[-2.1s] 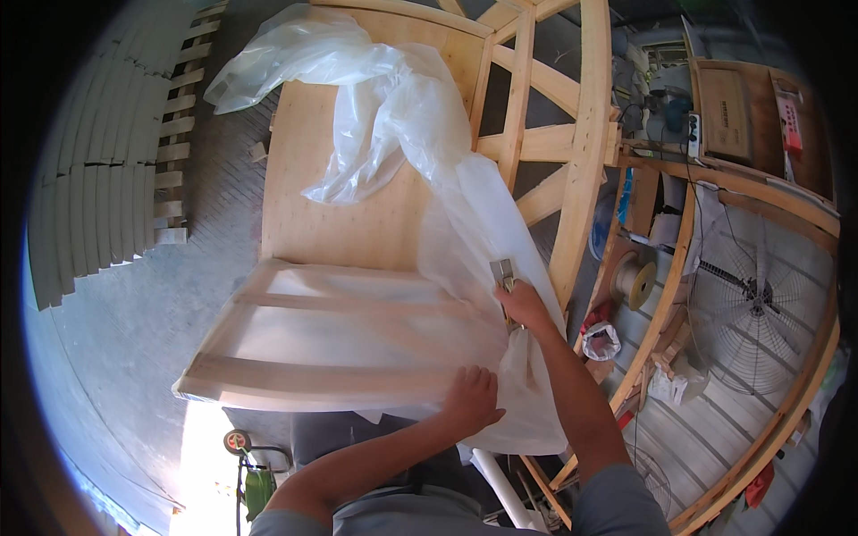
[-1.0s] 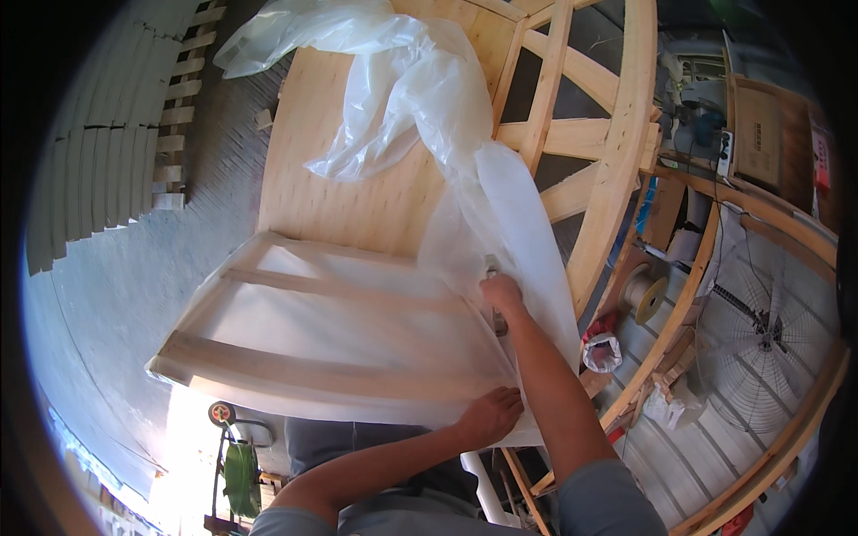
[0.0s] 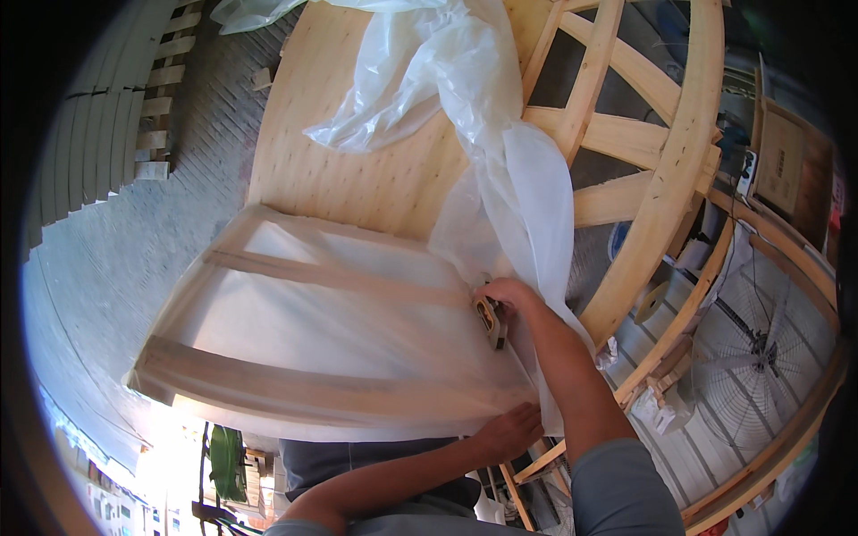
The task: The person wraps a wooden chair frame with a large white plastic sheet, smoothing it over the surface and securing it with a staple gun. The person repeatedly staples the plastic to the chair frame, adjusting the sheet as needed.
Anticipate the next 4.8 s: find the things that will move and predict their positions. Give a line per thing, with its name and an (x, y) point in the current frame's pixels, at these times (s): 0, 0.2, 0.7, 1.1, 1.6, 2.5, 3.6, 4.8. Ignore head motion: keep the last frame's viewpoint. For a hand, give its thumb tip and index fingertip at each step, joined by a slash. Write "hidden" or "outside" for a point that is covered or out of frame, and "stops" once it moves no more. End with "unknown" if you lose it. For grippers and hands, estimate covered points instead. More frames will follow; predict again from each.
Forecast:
metal staple gun: (489, 316) (490, 316) (400, 296) (398, 290) (416, 391) (547, 407) (556, 405) (466, 448)
large white plastic sheet: (476, 221) (470, 214) (467, 213) (464, 214) (470, 226) (485, 251) (498, 258) (527, 91)
left hand: (528, 440)/(536, 427) (531, 440)/(540, 428) (537, 438)/(551, 419) (532, 443)/(543, 428) (527, 439)/(535, 428) (519, 440)/(528, 433) (510, 444)/(519, 434) (447, 384)/(426, 360)
right hand: (473, 294)/(481, 305) (470, 297)/(484, 307) (376, 276)/(393, 293) (379, 270)/(394, 284) (401, 401)/(430, 395) (528, 399)/(545, 402) (536, 389)/(556, 387) (460, 442)/(458, 455)

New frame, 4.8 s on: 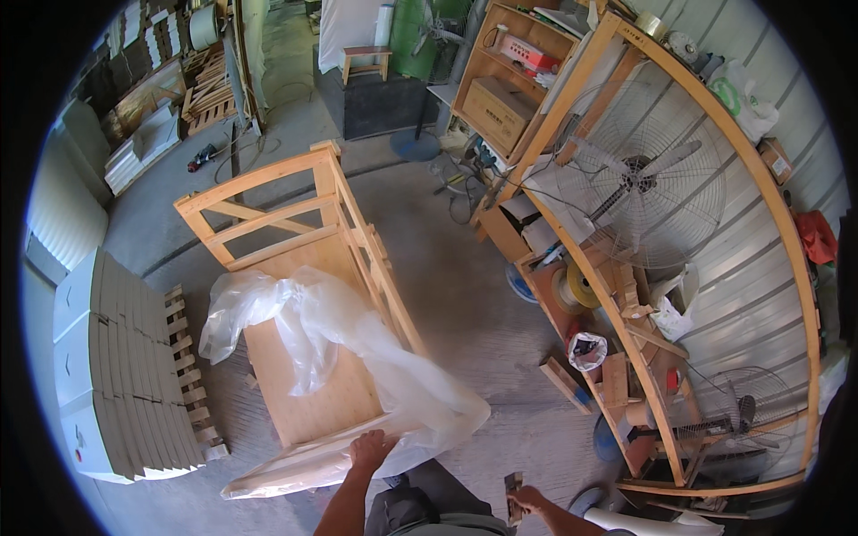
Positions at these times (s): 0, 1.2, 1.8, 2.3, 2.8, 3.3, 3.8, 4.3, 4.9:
metal staple gun: (515, 496) (577, 393) (558, 348) (537, 303) (505, 239) (426, 184) (364, 174) (318, 197) (328, 197)
left hand: (397, 441)/(381, 438) (380, 446)/(357, 443) (371, 425)/(365, 433) (371, 356)/(374, 369) (405, 341)/(406, 353) (402, 338)/(410, 347) (406, 348)/(418, 357) (393, 318)/(399, 326) (352, 300)/(352, 307)
right hand: (504, 494)/(515, 506) (569, 401)/(580, 410) (539, 324)/(547, 336) (529, 305)/(537, 314) (509, 245)/(516, 247) (429, 186)/(431, 189) (365, 170)/(362, 173) (322, 199)/(321, 200) (333, 200)/(336, 197)

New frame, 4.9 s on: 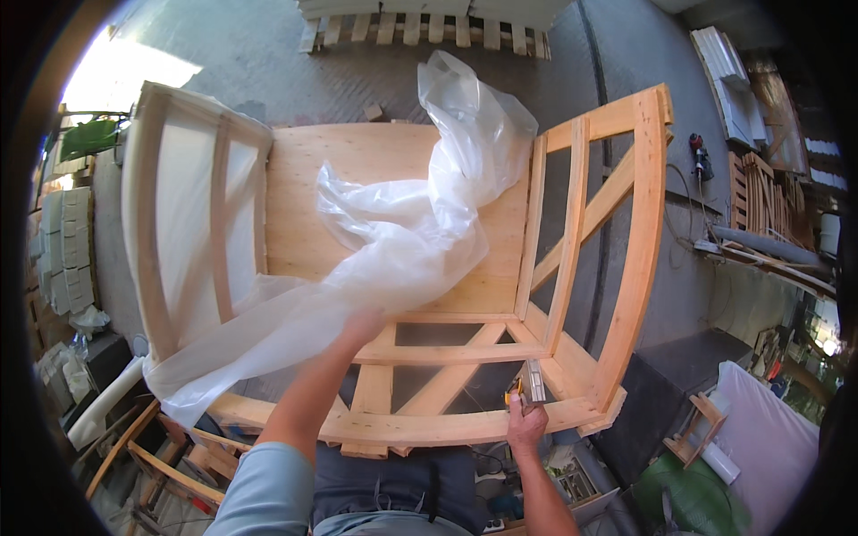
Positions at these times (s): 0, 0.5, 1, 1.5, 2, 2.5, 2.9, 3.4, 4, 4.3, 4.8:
metal staple gun: (527, 386) (531, 403) (526, 396) (525, 380) (553, 376) (708, 375) (734, 383) (698, 367) (710, 379) (685, 372) (755, 397)
large white plastic sheet: (382, 275) (389, 274) (396, 281) (394, 310) (402, 345) (433, 370) (417, 401) (376, 430) (358, 424) (339, 447) (390, 458)
left hand: (383, 319)/(380, 310) (412, 304)/(407, 297) (487, 326)/(481, 323) (500, 368)/(488, 369) (517, 459)/(525, 428) (376, 449)/(369, 433) (312, 445)/(310, 437) (181, 419)/(170, 412) (180, 408)/(180, 406) (166, 433)/(162, 434) (223, 482)/(223, 474)
right hand: (514, 395)/(520, 395) (518, 411)/(519, 405) (515, 406)/(519, 406) (529, 383)/(521, 385) (538, 390)/(533, 385) (693, 383)/(689, 370) (720, 387)/(714, 380) (686, 377)/(682, 359) (696, 385)/(689, 369) (668, 382)/(663, 368) (748, 394)/(739, 386)

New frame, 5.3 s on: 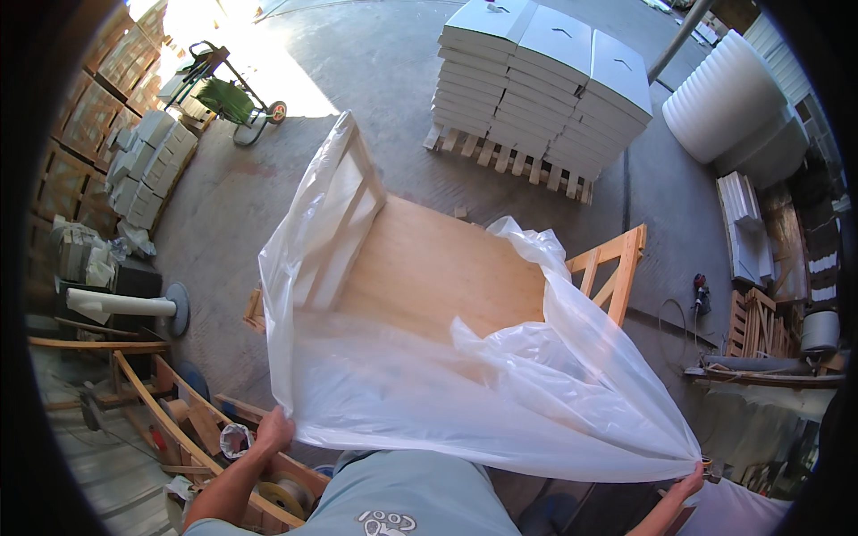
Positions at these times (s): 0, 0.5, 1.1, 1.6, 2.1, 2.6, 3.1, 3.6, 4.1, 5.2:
metal staple gun: (706, 469) (688, 469) (683, 483) (690, 459) (452, 316) (471, 351) (482, 372) (481, 356) (480, 341) (492, 315)
large white plastic sheet: (449, 395) (468, 393) (467, 395) (462, 388) (434, 380) (439, 395) (445, 400) (451, 388) (433, 406) (401, 393)
left hand: (289, 422)/(284, 419) (377, 387)/(369, 362) (488, 439)/(500, 423) (505, 445)/(508, 443) (508, 466)/(512, 466) (495, 484)/(496, 485) (494, 485)/(499, 488) (496, 480)/(501, 484) (494, 470)/(497, 473) (506, 446)/(507, 450)
right hand: (700, 461)/(693, 460) (678, 466)/(677, 465) (674, 492)/(676, 491) (684, 468)/(681, 477) (457, 340)/(464, 336) (529, 389)/(531, 393) (490, 388)/(490, 390) (543, 337)/(545, 337) (486, 355)/(485, 353) (502, 384)/(506, 385)

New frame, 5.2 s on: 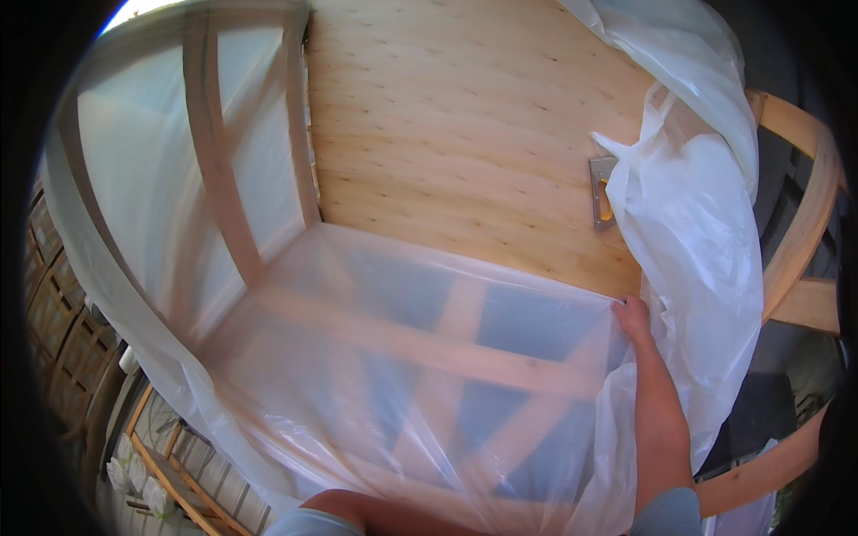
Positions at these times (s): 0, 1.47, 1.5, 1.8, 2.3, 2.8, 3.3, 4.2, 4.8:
large white plastic sheet: (436, 368) (446, 362) (446, 361) (452, 360) (453, 359) (453, 355) (450, 356) (475, 351) (456, 355)
left hand: (559, 524)/(564, 515) (404, 263)/(392, 248) (402, 261)/(389, 247) (388, 251)/(374, 237) (354, 239)/(339, 229) (336, 236)/(327, 226) stops
right hand: (613, 307)/(620, 303) (606, 301)/(612, 299) (607, 300)/(613, 299) (613, 296)/(618, 296) (612, 293)/(618, 293) (607, 290)/(615, 291) (607, 292)/(614, 292) (600, 215)/(624, 211) (608, 214)/(632, 201)

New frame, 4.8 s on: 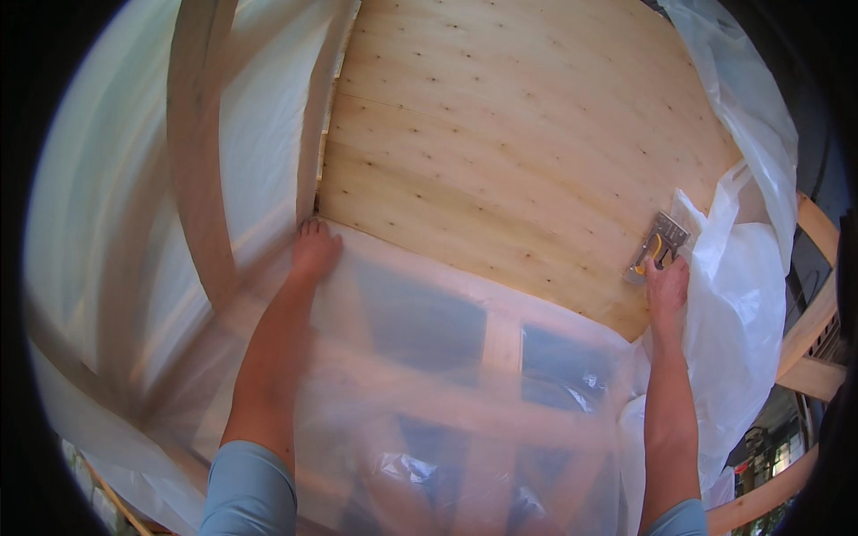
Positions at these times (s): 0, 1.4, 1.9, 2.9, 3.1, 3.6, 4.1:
metal staple gun: (657, 247) (336, 236) (481, 227) (560, 327) (547, 329) (535, 323) (653, 356)
large white plastic sheet: (469, 395) (411, 384) (463, 395) (501, 405) (505, 406) (500, 404) (522, 413)
left hand: (337, 238)/(321, 222) (326, 231)/(316, 211) (320, 226)/(317, 214) (517, 333)/(511, 306) (515, 335)/(510, 307) (506, 335)/(503, 308) (569, 358)/(563, 334)
right hand: (653, 268)/(676, 259) (323, 231)/(341, 240) (478, 227)/(485, 247) (545, 312)/(557, 331) (530, 311)/(540, 328) (522, 305)/(526, 320) (652, 343)/(649, 349)

